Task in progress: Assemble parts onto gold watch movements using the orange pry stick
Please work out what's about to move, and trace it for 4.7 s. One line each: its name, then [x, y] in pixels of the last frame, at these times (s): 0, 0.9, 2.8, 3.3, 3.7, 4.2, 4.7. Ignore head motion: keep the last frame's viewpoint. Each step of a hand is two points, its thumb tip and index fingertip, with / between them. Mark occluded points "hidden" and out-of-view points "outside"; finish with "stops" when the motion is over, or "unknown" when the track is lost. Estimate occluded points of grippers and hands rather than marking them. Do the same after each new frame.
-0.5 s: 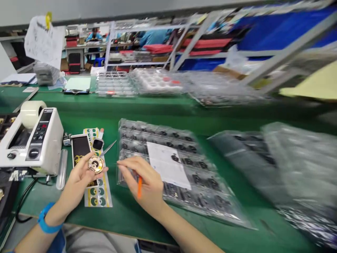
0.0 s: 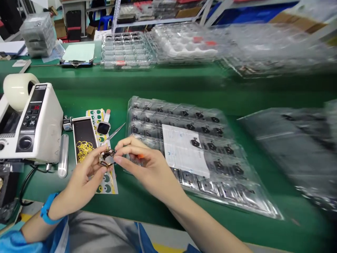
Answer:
orange pry stick: [141, 156] [138, 161] [121, 207] [135, 178] [158, 235] [110, 209] [102, 210]
gold watch case: [107, 158] [111, 159] hidden hidden [106, 179] [85, 190] [80, 193]
left hand: [107, 165]/[110, 146] [112, 169]/[115, 150] unknown
right hand: [113, 154]/[114, 162] [115, 155]/[116, 163] [82, 209]/[93, 200] [88, 179]/[88, 171] [128, 191]/[115, 193] [95, 191]/[90, 188] [86, 195]/[84, 192]

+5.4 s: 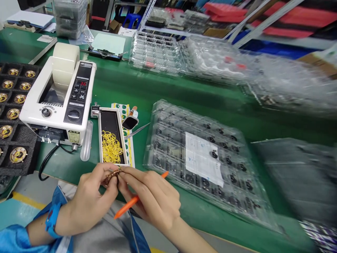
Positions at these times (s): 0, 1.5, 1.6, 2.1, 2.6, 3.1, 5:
orange pry stick: [141, 196] [142, 193] [144, 185] [145, 192] [161, 185] [177, 177] [147, 88]
gold watch case: [112, 176] [111, 173] [110, 171] [113, 172] [138, 178] [170, 187] hidden
left hand: [114, 178]/[119, 171] [121, 173]/[113, 175] [116, 169]/[115, 173] [77, 162]/[75, 149] [72, 146]/[77, 158] [146, 177]/[136, 190] [14, 131]/[22, 130]
right hand: [122, 178]/[119, 177] [121, 173]/[124, 189] [124, 168]/[131, 190] [117, 176]/[117, 187] unknown

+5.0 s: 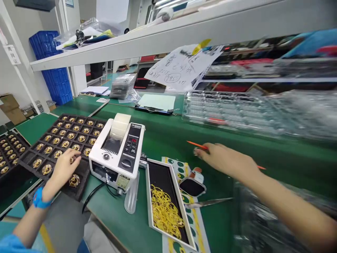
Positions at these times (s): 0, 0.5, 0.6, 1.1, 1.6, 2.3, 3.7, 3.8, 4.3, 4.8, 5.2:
orange pry stick: [224, 155] outside outside outside outside outside outside outside outside outside [208, 226]
gold watch case: hidden [84, 144] [77, 144] [192, 227] [193, 240] [205, 249] [187, 248] [186, 250] [174, 232] [157, 218] [149, 218]
small yellow ring: hidden hidden hidden [190, 227] [190, 238] [204, 249] [184, 247] [184, 250] [184, 249] [217, 233] [183, 221]
left hand: [81, 158]/[85, 159] [87, 143]/[83, 145] [80, 149]/[76, 153] [195, 230]/[189, 210] [190, 242]/[198, 223] [212, 252]/[206, 231] outside/[205, 247] outside/[206, 245] [174, 244]/[182, 223] [163, 234]/[161, 209] [153, 228]/[152, 208]
right hand: [193, 144]/[202, 155] [296, 249]/outside outside outside outside outside outside outside outside [215, 219]/[222, 239] [190, 218]/[186, 221]

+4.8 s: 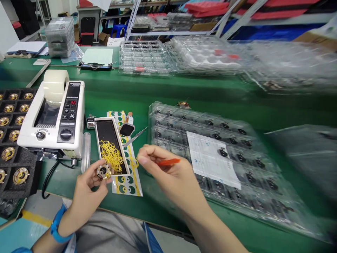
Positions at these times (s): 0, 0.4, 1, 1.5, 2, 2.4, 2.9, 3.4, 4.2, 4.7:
orange pry stick: [167, 162] [133, 155] [135, 168] [236, 148] [225, 185] [159, 210] [163, 182] [155, 179] [133, 196] [146, 216]
gold watch case: [104, 171] [98, 175] [98, 173] [108, 173] [128, 178] [124, 172] [123, 179] [121, 181] [117, 184] [115, 192]
small black round part with flex cable: [223, 153] [223, 153] [223, 153] [221, 143] [189, 165] [136, 183] [124, 181] [121, 181] hidden hidden
small yellow ring: [136, 163] [120, 160] hidden hidden hidden hidden hidden hidden hidden hidden
left hand: [109, 181]/[105, 161] [102, 181]/[100, 164] [103, 176]/[98, 163] [116, 176]/[105, 160] [137, 189]/[134, 173] [136, 185]/[133, 190] [123, 186]/[123, 165] [122, 188]/[122, 166] [113, 183]/[118, 185] [122, 190]/[114, 182]
right hand: [135, 153]/[139, 164] [124, 156]/[122, 159] [141, 160]/[131, 156] [232, 148]/[220, 149] [206, 164]/[192, 169] [142, 186]/[134, 184] [131, 179]/[133, 188] [125, 176]/[127, 186] [125, 184]/[122, 187] [122, 190]/[117, 188]

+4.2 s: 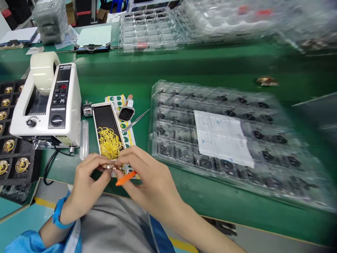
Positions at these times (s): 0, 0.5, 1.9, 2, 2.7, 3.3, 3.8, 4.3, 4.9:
orange pry stick: [128, 177] [140, 195] [142, 197] [140, 198] [141, 179] [146, 178] [149, 178] [152, 175] [149, 177]
gold watch case: [113, 167] [108, 174] [107, 178] [106, 180] [105, 169] [114, 176] [123, 182] [130, 183] [128, 180]
left hand: [109, 168]/[115, 169] [116, 172]/[109, 166] [120, 181]/[106, 180] [118, 186]/[104, 183] [108, 170]/[115, 167] [43, 152]/[56, 154] [68, 157]/[68, 177] [124, 179]/[118, 194] [118, 176]/[115, 190]
right hand: [120, 167]/[117, 170] [118, 173]/[111, 171] [116, 180]/[119, 188] [115, 184]/[122, 195] [116, 166]/[123, 186] unknown

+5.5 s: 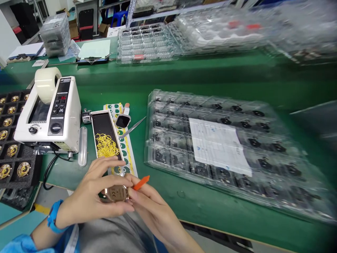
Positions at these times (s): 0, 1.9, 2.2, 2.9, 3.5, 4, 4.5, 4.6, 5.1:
orange pry stick: [140, 184] hidden [181, 65] [301, 90] [159, 205] [149, 212] [146, 210] [158, 207] [128, 207]
gold watch case: [115, 193] hidden [168, 74] [179, 84] stops
gold watch case: hidden [17, 139] [28, 144] [92, 175] [107, 170] [105, 170] [107, 171] [109, 173] [108, 174]
left hand: [136, 208]/[137, 186] [20, 136]/[19, 139] unknown

